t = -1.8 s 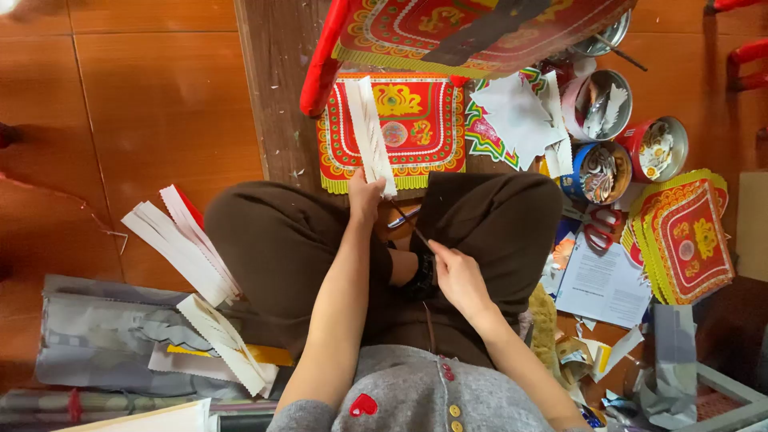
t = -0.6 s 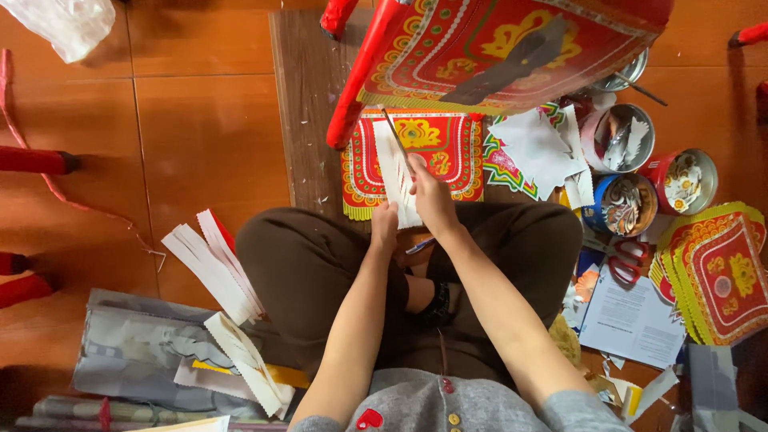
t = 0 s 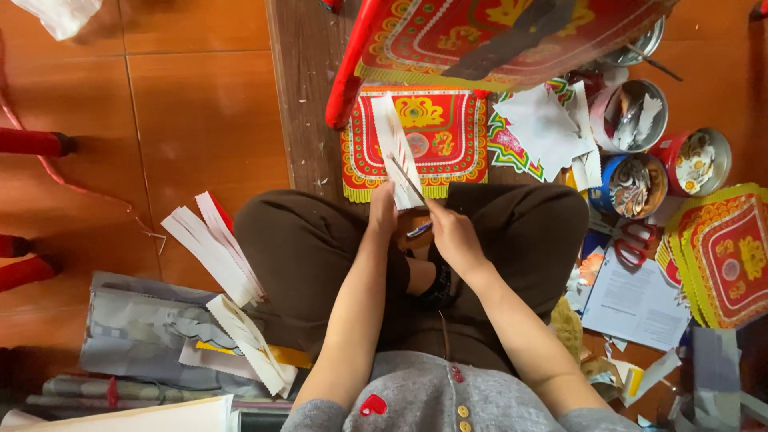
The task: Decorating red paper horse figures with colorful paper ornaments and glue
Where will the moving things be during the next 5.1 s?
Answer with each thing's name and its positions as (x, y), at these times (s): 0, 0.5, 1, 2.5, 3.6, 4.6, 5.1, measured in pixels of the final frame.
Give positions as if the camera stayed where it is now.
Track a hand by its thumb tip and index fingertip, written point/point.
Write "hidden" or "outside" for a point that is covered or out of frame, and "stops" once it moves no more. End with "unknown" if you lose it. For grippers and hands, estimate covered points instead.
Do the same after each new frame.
yellow serrated paper mane with white backing: (396, 151) (395, 146) (402, 148) (413, 251) (487, 220) (511, 204) (606, 126)
thin dark glue brush: (408, 180) (436, 228) (656, 107) hidden (675, 56) stops
left hand: (398, 178)/(403, 177) (411, 205)/(401, 202) (418, 204)/(402, 200) (405, 252)/(415, 245) (481, 224)/(488, 214) (444, 268)/(438, 256) (404, 168)/(390, 118)
right hand: (432, 214)/(423, 195) (461, 261)/(452, 243) (638, 132)/(633, 121) (367, 162)/(369, 123) (674, 87)/(670, 82) (598, 199)/(597, 194) outside

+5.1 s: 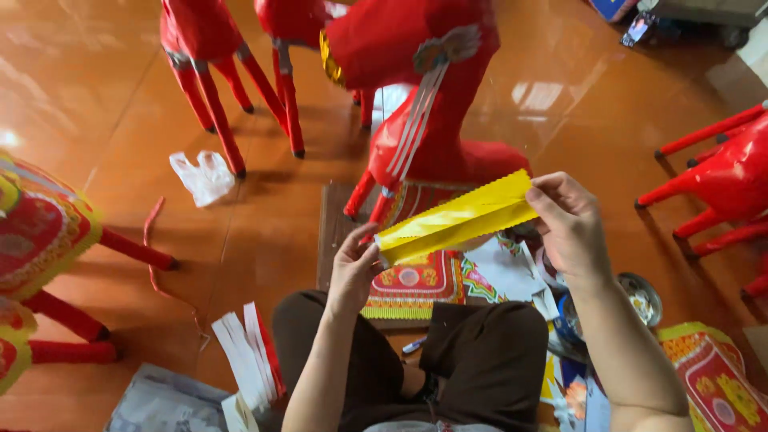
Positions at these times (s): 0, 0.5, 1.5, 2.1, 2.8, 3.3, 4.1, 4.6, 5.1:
yellow serrated paper mane with white backing: (456, 218) (494, 116) outside outside outside outside (464, 15) stops
left hand: (379, 246)/(374, 226) (391, 128)/(391, 116) outside outside outside outside outside stops
right hand: (530, 190)/(528, 188) (621, 89)/(611, 75) outside outside (550, 48)/(545, 41) (584, 29)/(589, 13) (489, 92)/(488, 85) (474, 94)/(470, 88) (470, 105)/(463, 96)

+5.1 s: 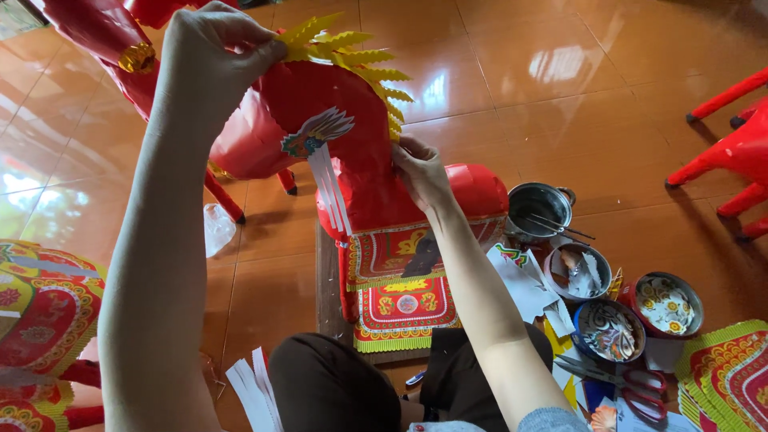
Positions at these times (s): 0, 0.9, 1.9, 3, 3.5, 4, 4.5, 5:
yellow serrated paper mane with white backing: (362, 65) (361, 56) (352, 48) (394, 96) hidden hidden hidden (346, 120)
red paper horse with saddle decoration: (396, 202) (396, 202) (396, 202) (396, 202) (421, 192) (419, 171) (399, 160) (335, 209)
left hand: (281, 45)/(281, 43) (285, 44)/(284, 39) (231, 74)/(266, 51) unknown
right hand: (394, 149)/(388, 138) (399, 144)/(408, 120) (384, 53)/(362, 47) (412, 194)/(422, 171) (376, 329)/(379, 331) (325, 203)/(359, 188) (346, 214)/(361, 207) (408, 252)/(402, 241)

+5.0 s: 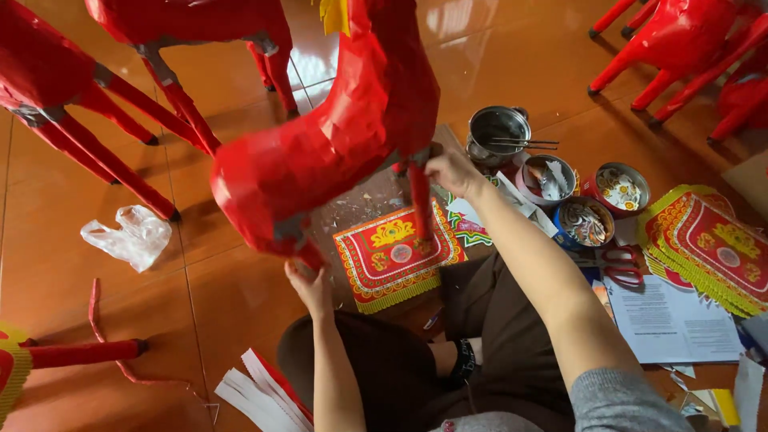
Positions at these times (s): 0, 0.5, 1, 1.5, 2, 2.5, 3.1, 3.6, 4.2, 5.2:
yellow serrated paper mane with white backing: (335, 14) (306, 24) (278, 33) (256, 40) outside outside (309, 27) stops
thin dark glue brush: (523, 145) (523, 145) (523, 145) (526, 135) (498, 145) (478, 139) (414, 37) (415, 7) (376, 205) (392, 179)
red paper horse with saddle decoration: (324, 150) (336, 167) (330, 161) (325, 160) (319, 151) stops
left hand: (326, 264)/(292, 260) (355, 263)/(342, 261) (344, 258)/(328, 261) (351, 274)/(328, 277) (341, 272)/(333, 263) (342, 263)/(323, 254) (335, 258)/(324, 256) (337, 255)/(324, 254) (340, 258)/(326, 257) (336, 260)/(325, 261)
right hand: (416, 182)/(408, 170) (405, 175)/(422, 143) (413, 196)/(422, 156) (524, 139)/(526, 139) (511, 166)/(511, 165) (488, 162)/(482, 159) (441, 99)/(425, 97) (445, 90)/(430, 82) (391, 229)/(395, 226) (396, 219)/(394, 214)

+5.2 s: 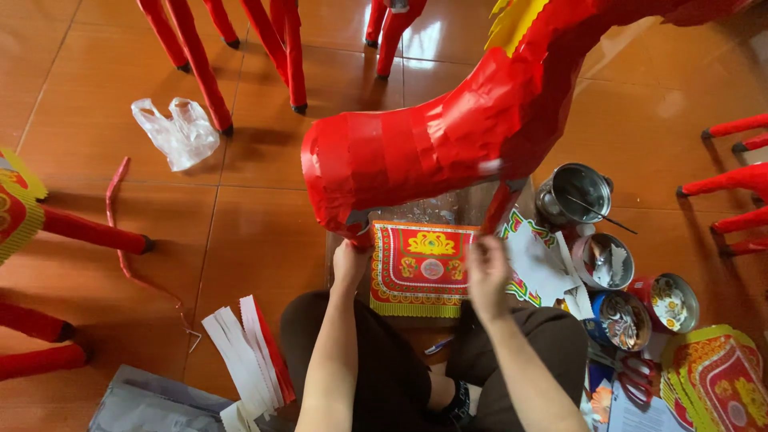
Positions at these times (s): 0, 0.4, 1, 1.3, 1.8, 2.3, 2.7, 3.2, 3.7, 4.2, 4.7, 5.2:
thin dark glue brush: (486, 206) (373, 219) (536, 200) (585, 214) (546, 249) (451, 255) (452, 288) (454, 324) (467, 268) (570, 208) (570, 214) (570, 220)
left hand: (373, 249)/(361, 244) (374, 250)/(360, 246) (376, 250)/(360, 247) (377, 255)/(358, 251) (394, 275)/(393, 267) (396, 297)/(397, 265) (400, 295)/(397, 265) (401, 292)/(399, 268) (394, 284)/(392, 277) (372, 277)/(369, 274) (234, 350)/(233, 344) (222, 318)/(216, 320)
right hand: (470, 248)/(471, 242) (405, 255)/(398, 251) (534, 226)/(533, 220) (586, 236)/(591, 228) (543, 265)/(541, 258) (469, 280)/(461, 263) (473, 315)/(465, 296) (473, 348)/(464, 328) (479, 292)/(480, 275) (577, 214)/(580, 215) (570, 289)/(572, 289) (563, 287)/(564, 279)

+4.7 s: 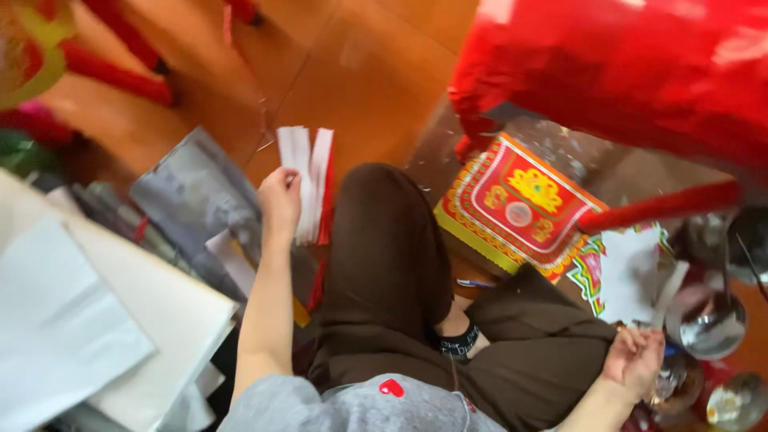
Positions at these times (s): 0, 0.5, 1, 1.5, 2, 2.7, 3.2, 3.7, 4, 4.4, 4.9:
white fringed paper strip: hidden (292, 144) (295, 141) (395, 152) (680, 300) outside outside outside stops
left hand: (299, 180)/(300, 174) (300, 142)/(293, 141) (291, 140)/(294, 142) (419, 185)/(418, 176) outside unknown
right hand: (658, 333)/(659, 335) (650, 326)/(659, 321) (651, 323)/(657, 318) (617, 287)/(622, 270) outside unknown

